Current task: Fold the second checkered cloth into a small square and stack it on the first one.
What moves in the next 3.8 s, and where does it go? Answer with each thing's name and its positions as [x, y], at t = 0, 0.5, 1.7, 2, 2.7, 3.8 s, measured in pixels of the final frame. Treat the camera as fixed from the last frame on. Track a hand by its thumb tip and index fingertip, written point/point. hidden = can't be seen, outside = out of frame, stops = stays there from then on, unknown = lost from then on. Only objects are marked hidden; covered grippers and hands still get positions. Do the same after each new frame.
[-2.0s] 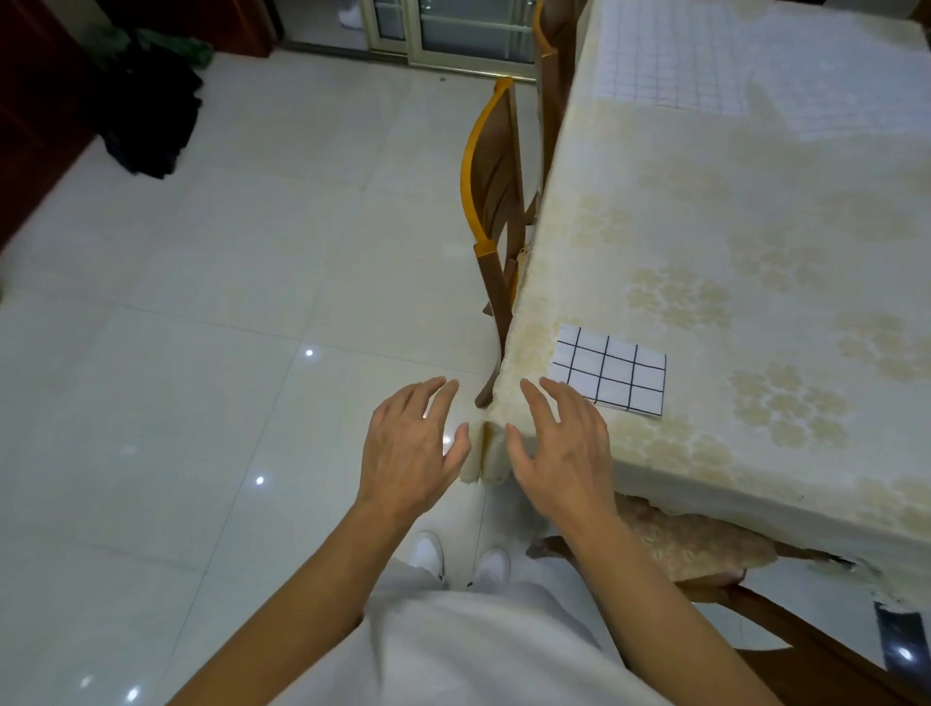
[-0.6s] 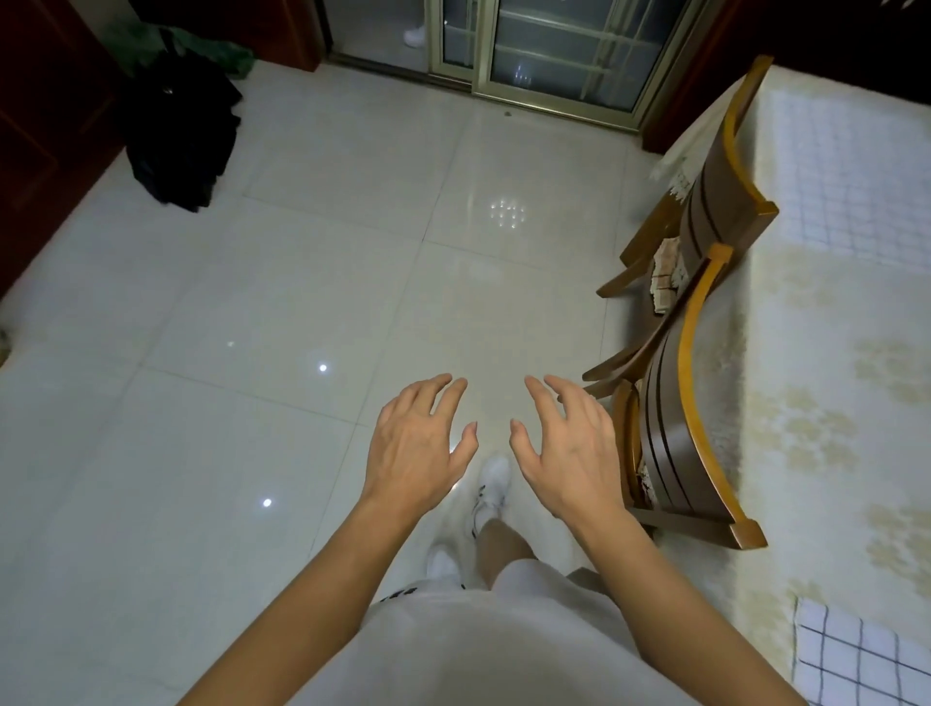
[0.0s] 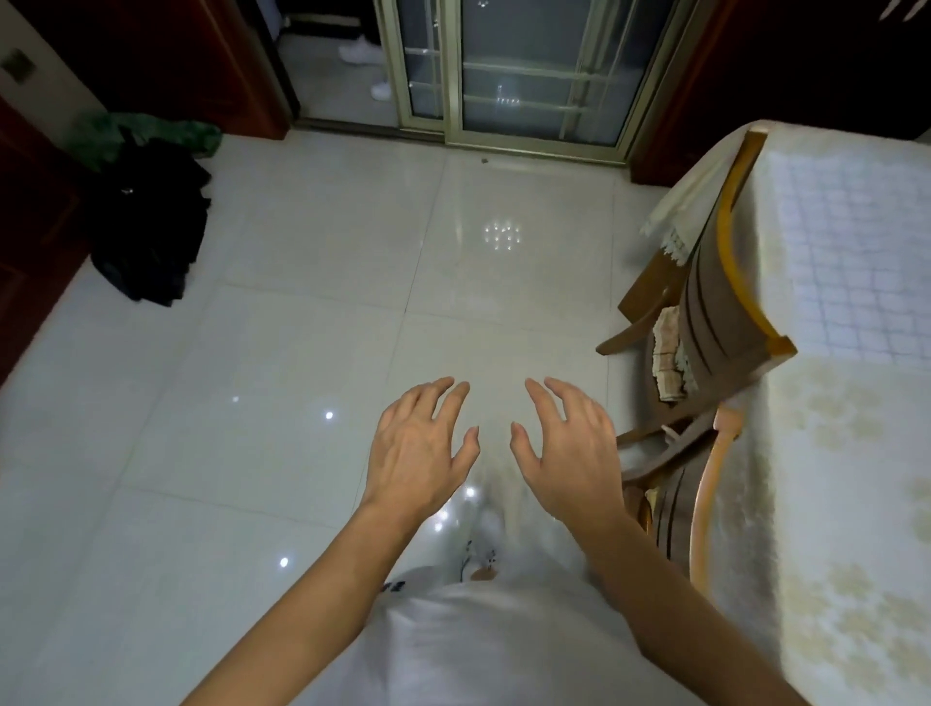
white checkered cloth: [867, 255] [867, 255] [867, 255] [867, 255] [867, 255] [886, 254]
left hand: [469, 428]/[456, 394] [514, 285]/[502, 269] [645, 119]/[661, 105] [751, 117]/[764, 112] [833, 183]/[868, 183] [788, 219]/[817, 240]
right hand: [519, 428]/[536, 389] [548, 296]/[567, 276] [691, 146]/[715, 156] [779, 182]/[802, 198] [849, 247]/[871, 262] [790, 254]/[823, 263]

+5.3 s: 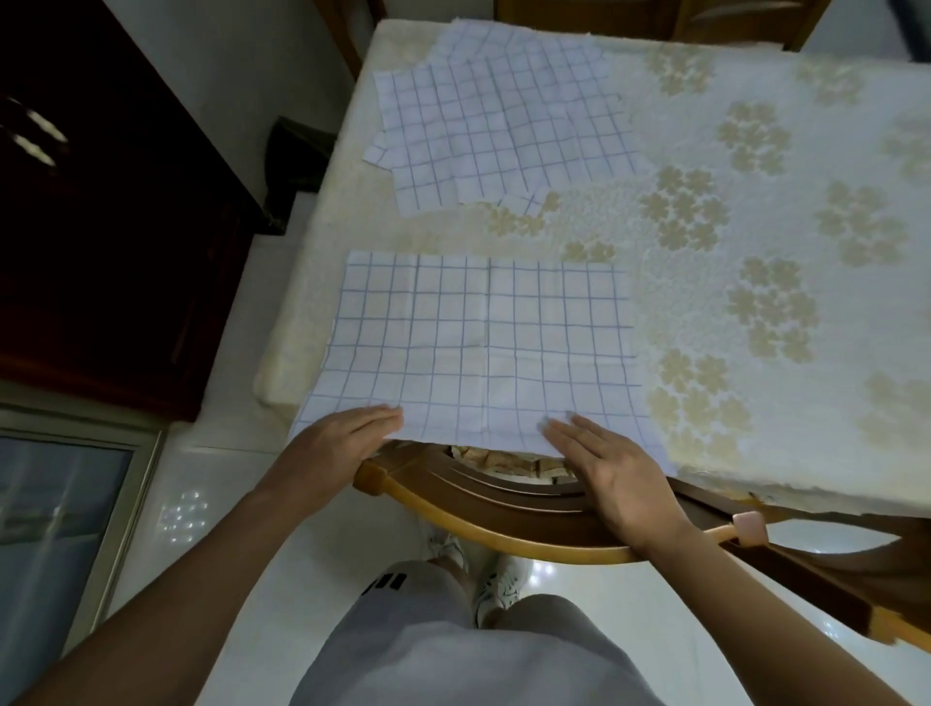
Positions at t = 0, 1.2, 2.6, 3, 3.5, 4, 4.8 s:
white checkered cloth: [484, 354] [477, 338] [477, 329] [482, 331] [489, 322] [479, 319] [473, 320]
left hand: [367, 451]/[395, 419] [404, 266]/[415, 254] [454, 314]/[452, 277] [414, 308]/[412, 273] [414, 311]/[405, 271] [360, 331]/[332, 314] [341, 327]/[325, 325]
right hand: [573, 468]/[549, 427] [552, 273]/[541, 258] [486, 305]/[514, 268] [529, 323]/[559, 285] [417, 294]/[421, 261] [382, 282]/[351, 274] [354, 293]/[328, 291]

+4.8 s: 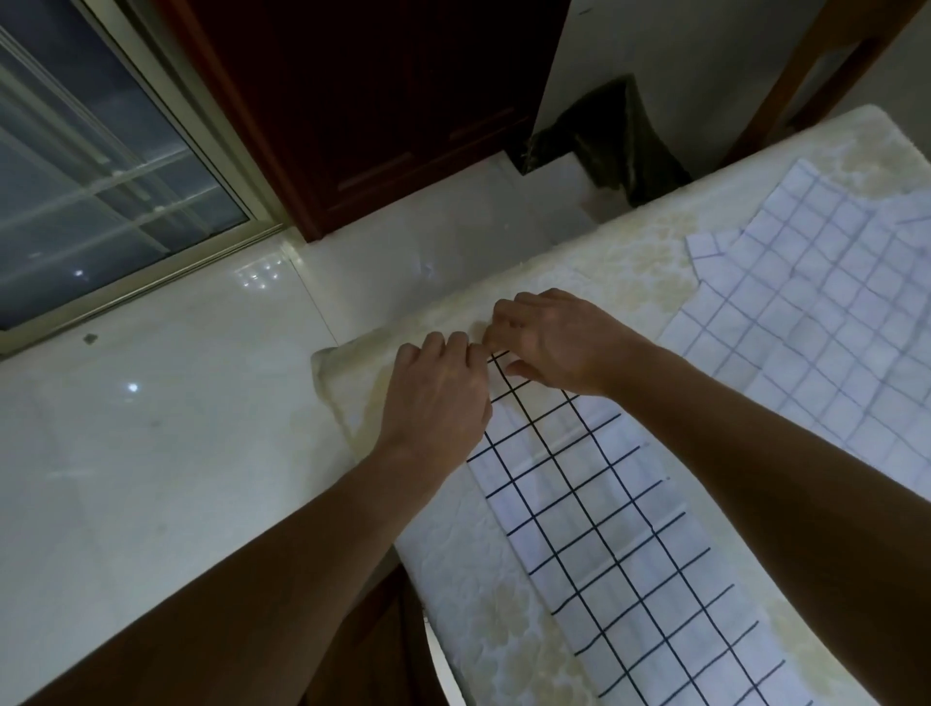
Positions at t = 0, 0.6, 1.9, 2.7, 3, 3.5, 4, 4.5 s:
white checkered cloth: [599, 524] [602, 535] [705, 687] [710, 691] [674, 645] [679, 649] [682, 652] [674, 635]
left hand: [473, 396]/[460, 377] [483, 390]/[478, 361] outside [697, 662]/[731, 612] [671, 623]/[710, 555] [645, 656]/[693, 589] [683, 630]/[715, 550] [668, 591]/[689, 500]
right hand: [523, 373]/[502, 342] [509, 366]/[505, 362] outside outside/[779, 662] [696, 650]/[774, 631] [668, 643]/[752, 645] [710, 665]/[795, 663] [710, 665]/[799, 666]

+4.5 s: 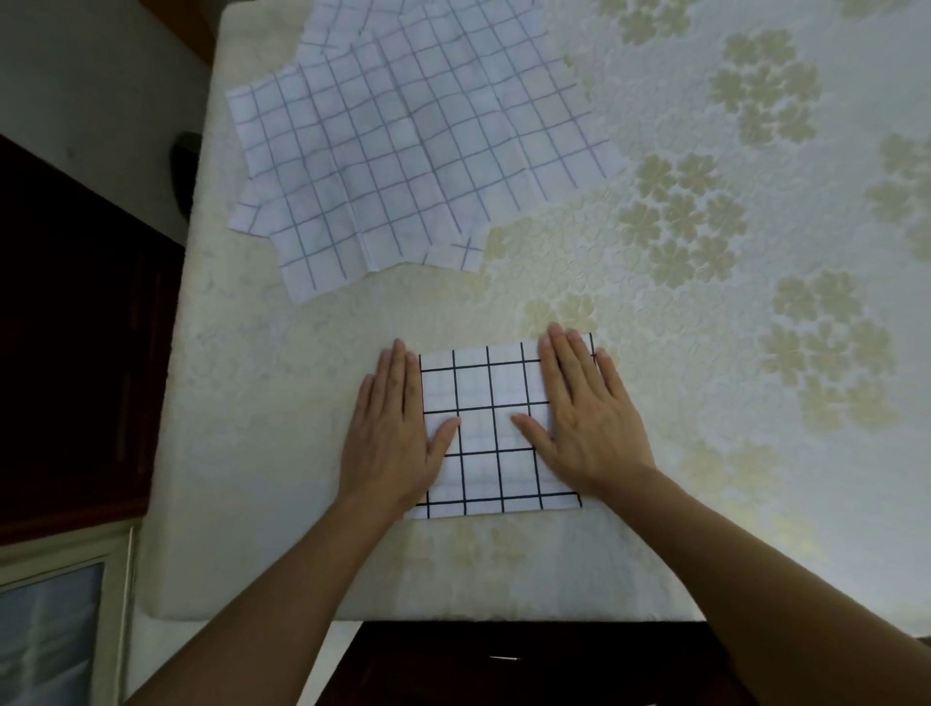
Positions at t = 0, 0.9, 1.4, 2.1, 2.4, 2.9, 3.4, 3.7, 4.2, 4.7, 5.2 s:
white checkered cloth: [489, 426] [502, 437] [506, 438] [523, 432] [564, 427] [529, 445] [514, 439] [515, 439] stops
left hand: [452, 415]/[405, 356] [559, 389]/[593, 398] [603, 397]/[611, 405] [613, 396]/[615, 398] [654, 387]/[661, 387] [526, 388]/[582, 406] [458, 418]/[509, 433] [453, 429]/[500, 428] [523, 438]/[577, 408] [529, 404]/[577, 363] [517, 373]/[546, 330]
right hand: [520, 411]/[555, 342] [600, 473]/[642, 442] [606, 458]/[628, 460] [620, 436]/[624, 447] [686, 427]/[671, 446] [572, 478]/[575, 459] [471, 518]/[514, 481] [476, 506]/[505, 493] [518, 435]/[587, 426] [514, 461]/[597, 451] [540, 496]/[619, 492]

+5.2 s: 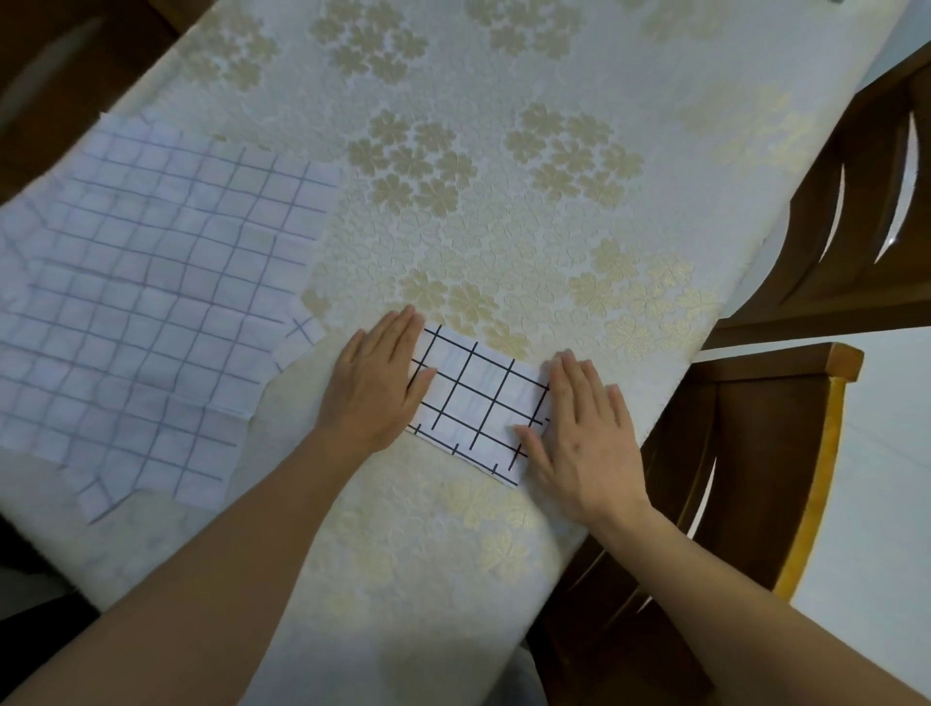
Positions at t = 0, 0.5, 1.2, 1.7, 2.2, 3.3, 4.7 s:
white checkered cloth: [477, 403] [477, 403] [482, 406] [453, 454] [495, 526] outside outside
left hand: [424, 366]/[410, 320] [412, 357]/[398, 356] [412, 369]/[408, 382] [360, 456]/[372, 487] [365, 522]/[371, 601] outside outside
right hand: [523, 420]/[561, 361] [544, 413]/[552, 421] [544, 406]/[545, 425] [507, 403]/[531, 421] [589, 448]/[616, 492] outside outside

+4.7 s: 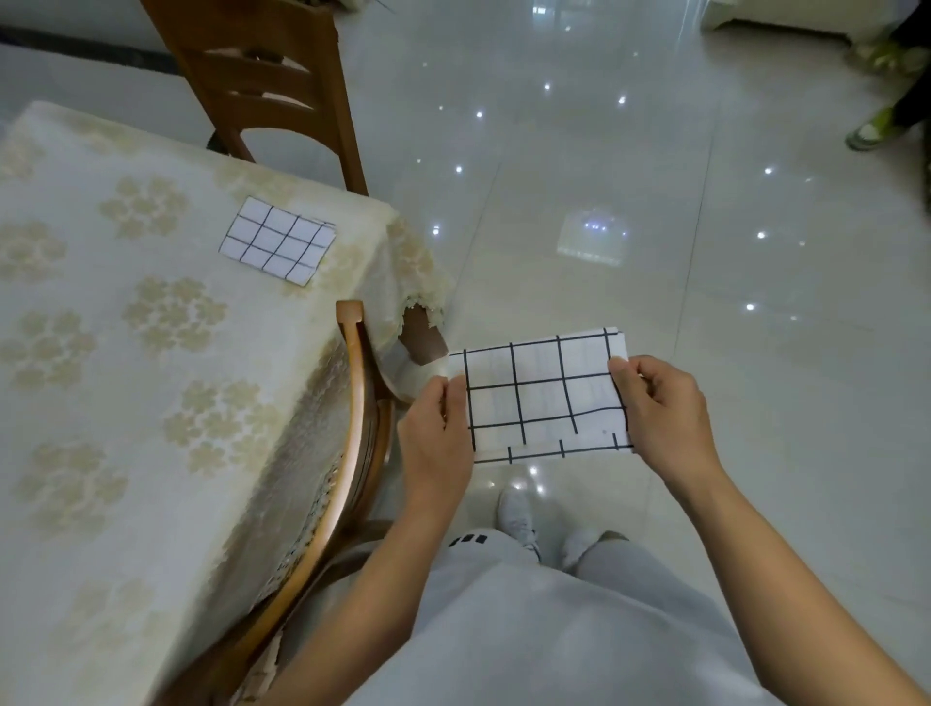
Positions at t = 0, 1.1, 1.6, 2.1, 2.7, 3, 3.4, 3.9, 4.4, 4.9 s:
white checkered cloth: [540, 396] [520, 80] [409, 37] [288, 21] [231, 54] [247, 105] [260, 190] [270, 236] stops
left hand: [456, 378]/[461, 418] [459, 91]/[479, 118] [360, 67]/[383, 66] [256, 62]/[283, 66] [237, 103]/[264, 90] [269, 147]/[284, 136] [289, 220]/[295, 213] [304, 269]/[314, 261] [302, 260]/[313, 263] [249, 139]/[248, 185]
right hand: [616, 361]/[644, 405] [553, 35]/[578, 58] [426, 2]/[452, 0] outside [199, 39]/[221, 26] [202, 97]/[222, 88] [213, 189]/[226, 188] [225, 235]/[230, 229] [207, 216]/[202, 227] [243, 153]/[212, 174]

